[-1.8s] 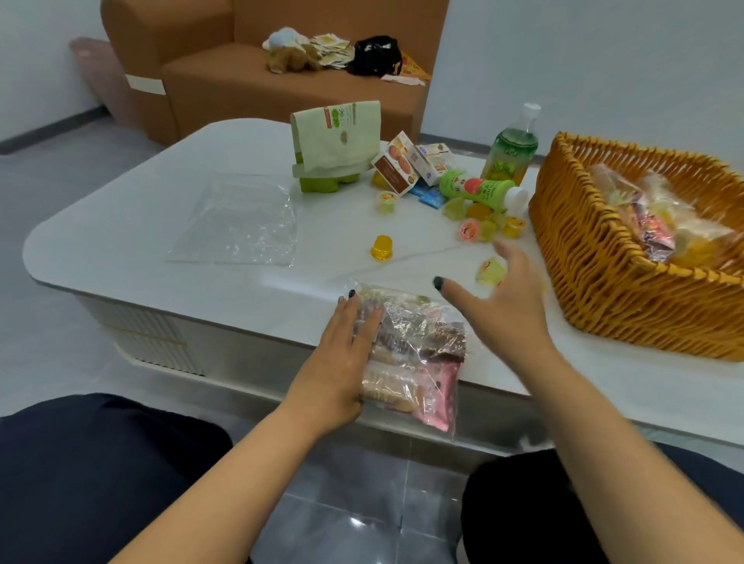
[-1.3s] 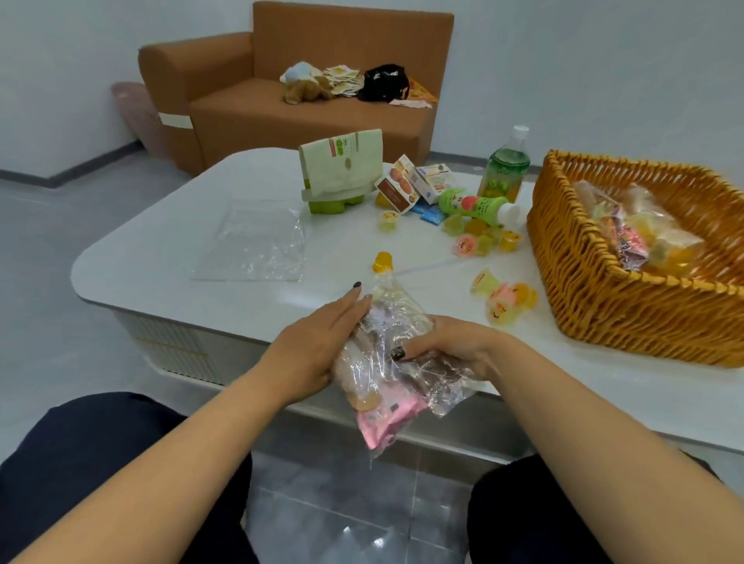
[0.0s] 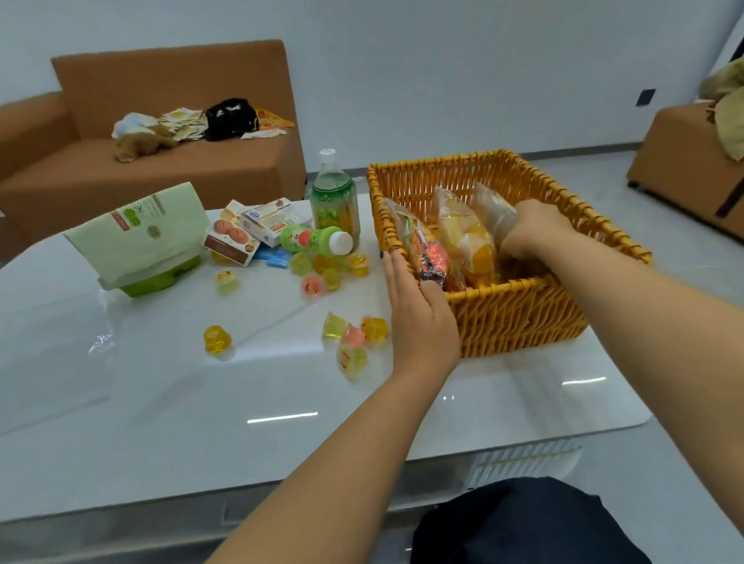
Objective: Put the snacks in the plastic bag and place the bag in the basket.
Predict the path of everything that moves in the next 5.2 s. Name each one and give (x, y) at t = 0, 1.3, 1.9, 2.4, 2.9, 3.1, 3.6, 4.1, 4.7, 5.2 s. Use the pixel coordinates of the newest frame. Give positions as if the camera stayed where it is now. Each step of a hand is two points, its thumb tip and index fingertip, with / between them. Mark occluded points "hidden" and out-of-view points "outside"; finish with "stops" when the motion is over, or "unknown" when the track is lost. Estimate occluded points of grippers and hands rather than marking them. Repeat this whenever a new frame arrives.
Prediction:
clear bag of wrapped snacks: (498, 227) (494, 246) (459, 262) hidden hidden hidden hidden hidden hidden hidden
clear plastic bag with white lettering: (52, 355) (52, 355) (52, 355) (52, 355) (51, 362) (58, 368) (117, 406) (133, 392) (253, 404) (266, 446)
left hand: (424, 275)/(392, 244) (433, 275)/(397, 244) (279, 380)/(270, 337) (77, 402)/(36, 358) (11, 427)/(41, 407) (20, 446)/(63, 383) (73, 509)/(123, 455) (119, 438)/(135, 392) (198, 498)/(210, 465) (134, 537)/(124, 393)
right hand: (499, 253)/(514, 228) (473, 208)/(474, 218) (298, 349)/(301, 315) (196, 393)/(199, 377) (214, 395)/(214, 386) (227, 402)/(225, 393) (198, 452)/(200, 429) (172, 490)/(141, 458) (215, 456)/(231, 394) (135, 514)/(150, 409)

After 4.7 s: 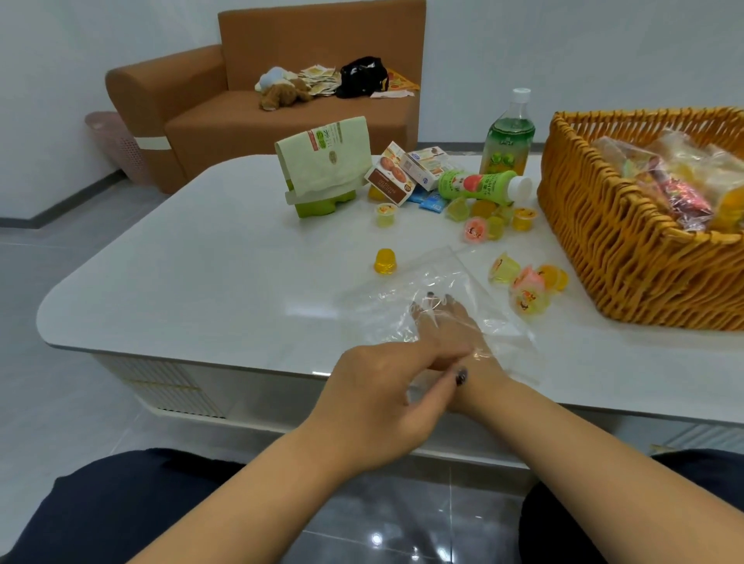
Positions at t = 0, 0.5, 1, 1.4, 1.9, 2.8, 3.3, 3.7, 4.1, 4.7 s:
clear plastic bag with white lettering: (439, 320) (458, 359) (500, 396) (511, 389) (392, 256) (369, 256) (369, 275) (430, 298) (502, 331) (505, 374)
pink jelly cup: (528, 280) (528, 280) (528, 280) (528, 280) (528, 280) (516, 276) (518, 254) (458, 298) (399, 323) (391, 383)
yellow jelly cup: (528, 300) (528, 300) (528, 300) (528, 300) (528, 300) (540, 296) (548, 294) (524, 321) (474, 357) hidden
left hand: (453, 369)/(466, 343) (355, 400)/(347, 278) (387, 440)/(394, 370) (401, 428)/(406, 368) (350, 324)/(323, 289) (335, 317)/(307, 284) (343, 342)/(307, 301) (378, 376)/(355, 320) (398, 393)/(386, 329) (414, 326)/(416, 324)
right hand: (408, 356)/(417, 307) (383, 372)/(384, 291) (404, 386)/(374, 383) (403, 391)/(377, 379) (540, 249)/(542, 240) (513, 282)/(529, 276) (498, 263)/(502, 267) (477, 315)/(426, 292) (431, 350)/(399, 329) (410, 376)/(386, 338)

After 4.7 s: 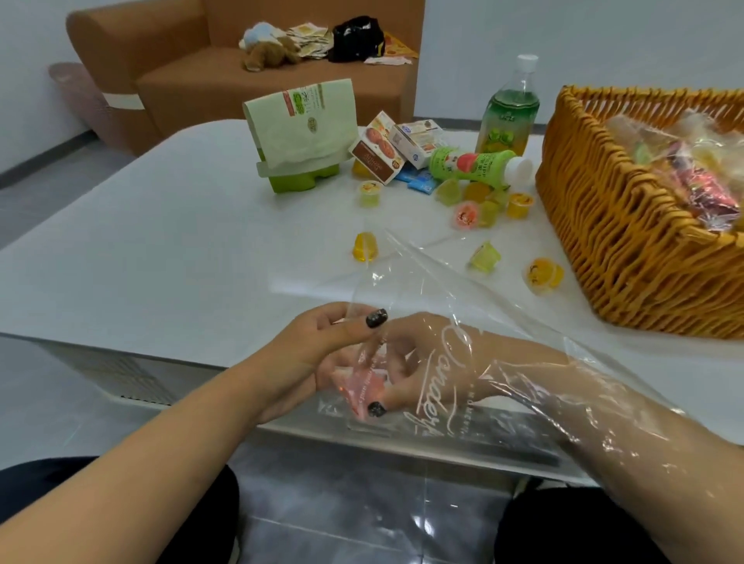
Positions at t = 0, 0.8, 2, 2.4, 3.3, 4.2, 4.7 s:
clear plastic bag with white lettering: (488, 384) (483, 374) (480, 352) (491, 357) (472, 370) (387, 290) (447, 355)
pink jelly cup: (360, 387) (339, 375) (327, 380) (329, 386) (318, 388) (296, 356) (317, 391)
yellow jelly cup: hidden hidden (418, 334) (366, 330) (332, 353) (291, 326) (307, 350)
orange jelly cup: (544, 274) (544, 274) (544, 274) (544, 274) (544, 274) (527, 280) (430, 301)
left hand: (384, 332)/(390, 325) (368, 302)/(386, 323) (355, 288)/(375, 302) (349, 290)/(386, 302) (346, 293)/(367, 307) (280, 265)/(309, 284) (311, 288)/(347, 307)
right hand: (381, 382)/(358, 336) (358, 421)/(356, 354) (384, 292)/(372, 312) (356, 338)/(352, 315) (371, 345)/(353, 313) (519, 259)/(501, 261) (423, 330)/(397, 297)

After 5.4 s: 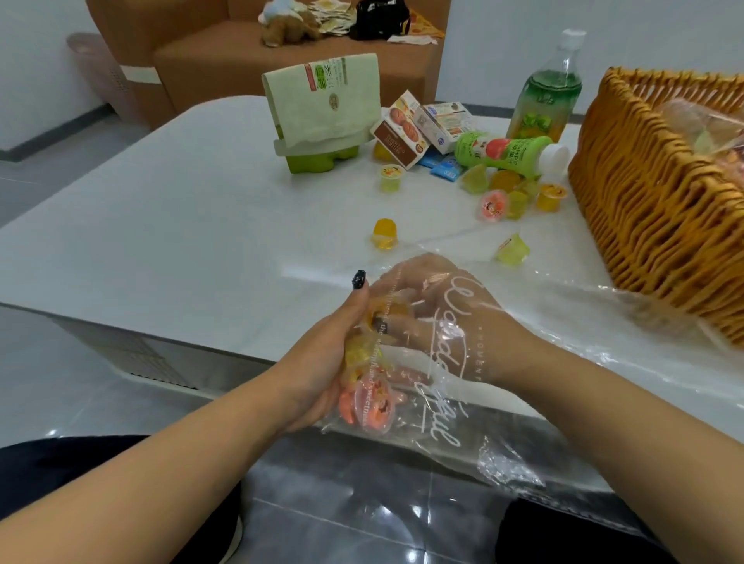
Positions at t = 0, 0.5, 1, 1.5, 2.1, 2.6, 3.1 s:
clear plastic bag with white lettering: (466, 333) (463, 317) (303, 194) (294, 180) (374, 194) (409, 265) (395, 239)
pink jelly cup: (335, 378) (338, 372) (243, 283) (236, 271) (286, 282) (306, 314) (288, 309)
yellow jelly cup: (325, 341) (327, 339) (220, 275) hidden hidden hidden hidden
orange jelly cup: (386, 298) (341, 300) (214, 227) (187, 202) (248, 202) (299, 241) (272, 234)
yellow-green jelly cup: (513, 250) (513, 250) (486, 240) (484, 247) (481, 259) (578, 266) (570, 253)
orange jelly cup: (385, 234) (385, 234) (385, 234) (378, 228) (463, 211) (525, 242) (532, 215)

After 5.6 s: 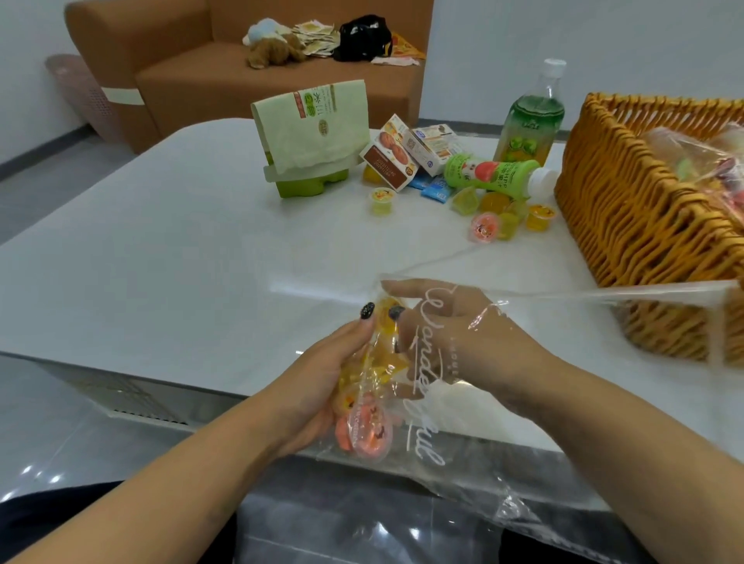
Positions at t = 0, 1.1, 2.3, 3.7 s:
clear plastic bag with white lettering: (511, 390) (493, 376) (438, 292) (341, 208)
pink jelly cup: (365, 429) (354, 425) (339, 380) (302, 294)
yellow jelly cup: (352, 393) (338, 392) hidden (280, 285)
orange jelly cup: (370, 363) (352, 355) (319, 333) hidden
yellow-green jelly cup: hidden (372, 322) (345, 317) (290, 252)
orange jelly cup: (389, 316) hidden (326, 284) (263, 236)
bunch of mixed jelly cups: (498, 215) (498, 215) hidden (454, 211)
small green bottle with white cap: (498, 177) (498, 177) (498, 177) (448, 159)
left hand: (369, 315)/(402, 325) (357, 313)/(396, 325) (342, 301)/(368, 305) (274, 220)/(306, 242)
right hand: (394, 336)/(370, 309) (401, 331)/(387, 316) (458, 252)/(441, 246) (421, 233)/(429, 188)

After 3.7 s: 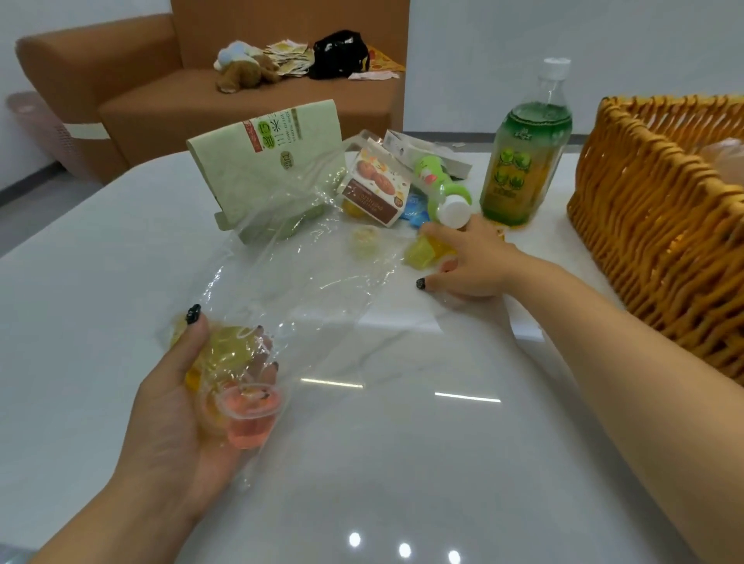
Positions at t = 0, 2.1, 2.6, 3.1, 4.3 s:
clear plastic bag with white lettering: (302, 279) (178, 289) (221, 285) (190, 316) (420, 421)
pink jelly cup: (250, 415) (148, 434) (205, 418) (151, 451) (242, 549)
yellow-green jelly cup: (230, 352) (108, 373) (160, 357) (113, 381) (262, 433)
orange jelly cup: (186, 337) (34, 381) (86, 366) (34, 380) (215, 371)
bunch of mixed jelly cups: (453, 251) (448, 415) stops
pale yellow jelly cup: (365, 242) hidden (396, 314) hidden outside
orange jelly cup: (353, 208) (353, 208) (353, 208) (362, 258) hidden
left hand: (208, 306)/(251, 338) (88, 333)/(122, 347) (132, 318)/(171, 329) (98, 334)/(128, 358) (236, 402)/(277, 373)

